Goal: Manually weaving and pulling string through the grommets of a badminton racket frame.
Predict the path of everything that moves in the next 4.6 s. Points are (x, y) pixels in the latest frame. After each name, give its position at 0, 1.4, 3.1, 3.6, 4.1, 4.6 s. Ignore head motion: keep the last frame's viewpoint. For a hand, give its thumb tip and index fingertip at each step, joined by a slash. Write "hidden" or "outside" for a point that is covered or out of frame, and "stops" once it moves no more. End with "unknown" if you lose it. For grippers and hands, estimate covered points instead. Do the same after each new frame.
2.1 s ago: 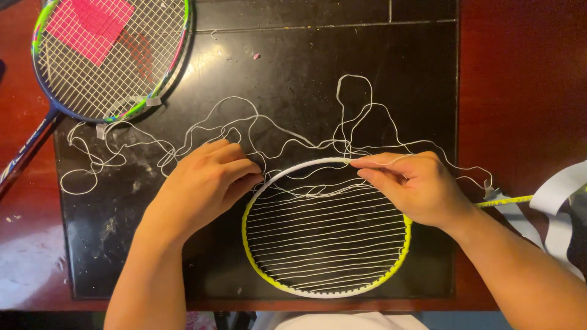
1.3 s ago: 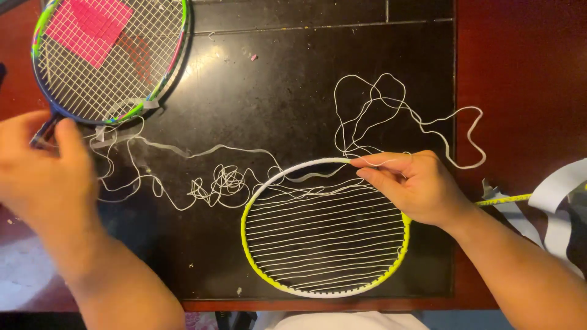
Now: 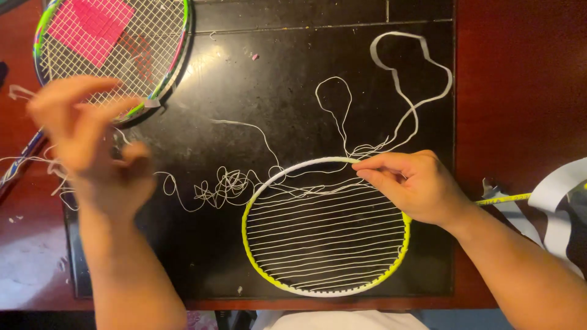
long white racket string: (229, 183) (270, 181) (231, 174) (230, 174) (228, 178) (282, 175)
left hand: (133, 150)/(138, 116) (245, 159)/(241, 138) (75, 125)/(71, 134) unknown
right hand: (365, 175)/(359, 167) (364, 177)/(358, 168) (386, 150)/(380, 140) (399, 138)/(394, 130) (397, 139)/(391, 131) (393, 144)/(386, 134)

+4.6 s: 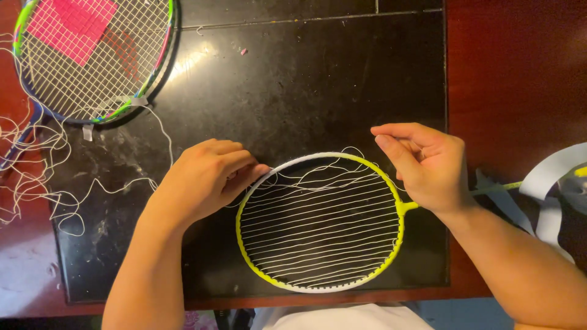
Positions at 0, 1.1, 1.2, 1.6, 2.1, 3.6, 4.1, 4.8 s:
long white racket string: (273, 176) (226, 181) (226, 181) (224, 181) (224, 183) (220, 188) stops
left hand: (261, 169)/(246, 172) (219, 163)/(203, 160) (220, 160)/(204, 159) (224, 156)/(204, 159) (211, 146)/(193, 144) unknown
right hand: (382, 142)/(376, 132) (391, 132)/(396, 127) (394, 130)/(411, 131) (390, 142)/(404, 159) (387, 141)/(403, 159) (401, 122)/(381, 118) (399, 127)/(380, 124) (387, 147)/(372, 140)

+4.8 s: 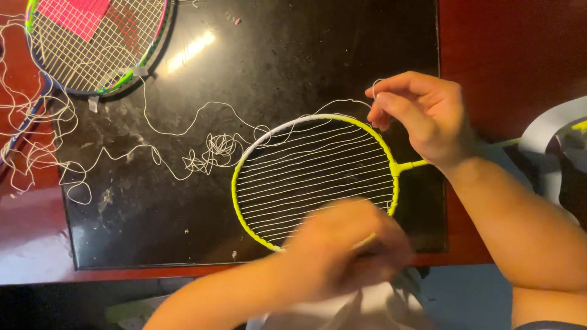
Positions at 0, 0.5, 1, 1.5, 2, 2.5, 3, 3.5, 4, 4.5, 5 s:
long white racket string: (220, 147) (266, 133) (241, 119) (283, 134) (276, 134) (269, 136) (268, 135) (269, 135) (265, 133) (218, 141) (219, 142)
left hand: (389, 260)/(389, 249) (251, 138)/(252, 132) (225, 115)/(221, 111) (266, 134)/(268, 124) (262, 136)/(258, 130) (257, 127)/(249, 123) (258, 126)/(250, 123) (255, 132)/(250, 125) (250, 144)/(247, 135) (324, 156)/(326, 151) (324, 147)/(331, 149)
right hand: (384, 101)/(370, 96) (385, 90)/(376, 86) (394, 92)/(385, 82) (457, 63)/(446, 69) (428, 57)/(421, 45) (375, 118)/(369, 90) (372, 121)/(367, 81) (371, 119)/(367, 76) (401, 79)/(384, 64) (351, 158)/(339, 142) (345, 181)/(331, 174)

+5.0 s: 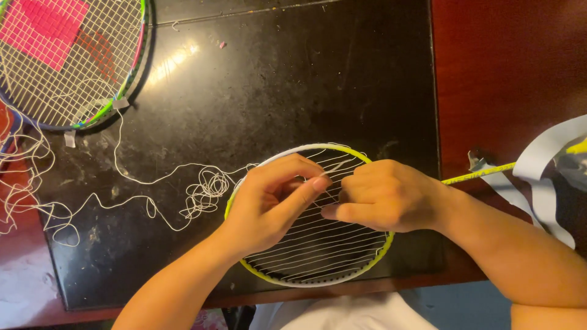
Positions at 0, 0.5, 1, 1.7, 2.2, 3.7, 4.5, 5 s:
yellow and white badminton racket: (310, 215) (314, 216) (314, 216) (314, 216) (314, 216) (324, 211) (323, 212) (318, 215)
long white racket string: (208, 185) (210, 185) (217, 187) (217, 184) (218, 183) (221, 181) (216, 185) (320, 155)
left hand: (321, 186)/(328, 187) (331, 171)/(330, 163) (340, 171)/(341, 159) (337, 178)/(335, 171) (344, 173)/(337, 172) (348, 172)/(342, 171) (331, 160)/(316, 147) (304, 156)/(303, 144)
right hand: (344, 217)/(329, 211) (361, 174)/(368, 163) (359, 148)/(359, 140) (355, 173)/(368, 176) (370, 133)/(376, 147) (361, 135)/(364, 132) (373, 128)/(375, 129) (360, 142)/(359, 133)

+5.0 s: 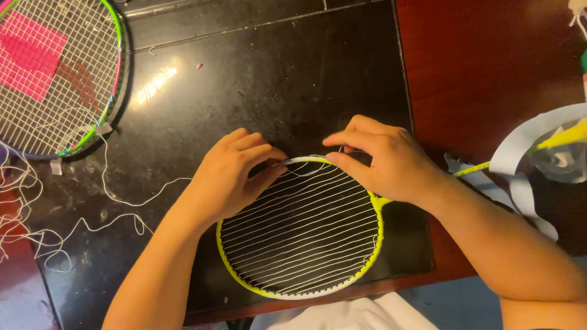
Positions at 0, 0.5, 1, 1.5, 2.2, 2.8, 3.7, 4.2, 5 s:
yellow and white badminton racket: (300, 227) (295, 232) (297, 235) (301, 217) (300, 211) (302, 215) (303, 217) (301, 218) (290, 206)
long white racket string: (298, 168) (329, 158) (318, 168) (305, 165) (301, 159) (243, 166) (182, 160) (315, 156) (332, 134)
left hand: (282, 170)/(281, 159) (276, 177)/(272, 169) (273, 189)/(279, 173) (265, 177)/(268, 178) (263, 166)/(259, 167) (225, 169)/(221, 163) (270, 163)/(266, 149) (266, 164)/(259, 159) (255, 155)/(248, 147)
right hand: (336, 152)/(334, 143) (535, 24)/(516, 42) (342, 147)/(340, 139) (429, 88)/(419, 102) (370, 130)/(364, 129) (369, 118)/(369, 129) (345, 145)/(343, 126) (525, 46)/(508, 65) (552, 29)/(526, 43)

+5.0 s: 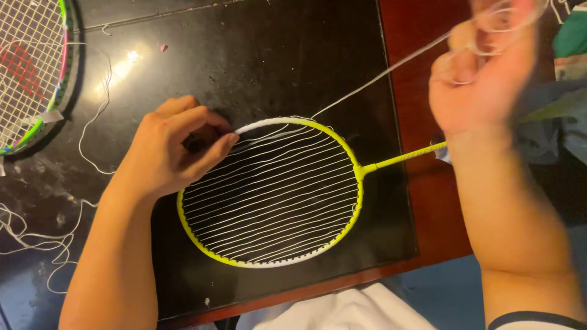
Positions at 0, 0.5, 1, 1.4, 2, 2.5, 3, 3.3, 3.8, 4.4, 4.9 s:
yellow and white badminton racket: (271, 192) (267, 202) (271, 205) (274, 207) (277, 205) (281, 203) (278, 204) (279, 207) (278, 202) (279, 210) (271, 203)
long white racket string: (310, 119) (277, 137) (267, 150) (195, 167) (187, 163) (225, 157) (242, 156) (243, 155) (236, 159) (256, 157) (241, 158)
left hand: (232, 141)/(224, 134) (228, 150)/(225, 146) (224, 155)/(224, 150) (204, 158)/(202, 156) (148, 105)/(134, 110) (204, 157)/(188, 133) (225, 165)/(214, 160) (218, 166)/(215, 159) (217, 165)/(213, 159) (217, 170)/(212, 167) (205, 166)/(214, 162)
right hand: (513, 4)/(491, 19) (328, 127)/(323, 118) (330, 123)/(323, 111) (330, 122)/(329, 131) (329, 120)/(336, 130) (352, 95)/(356, 116) (345, 120)/(355, 118) (321, 132)/(324, 130) (352, 100)/(350, 102) (473, 20)/(454, 39) (331, 137)/(322, 120)

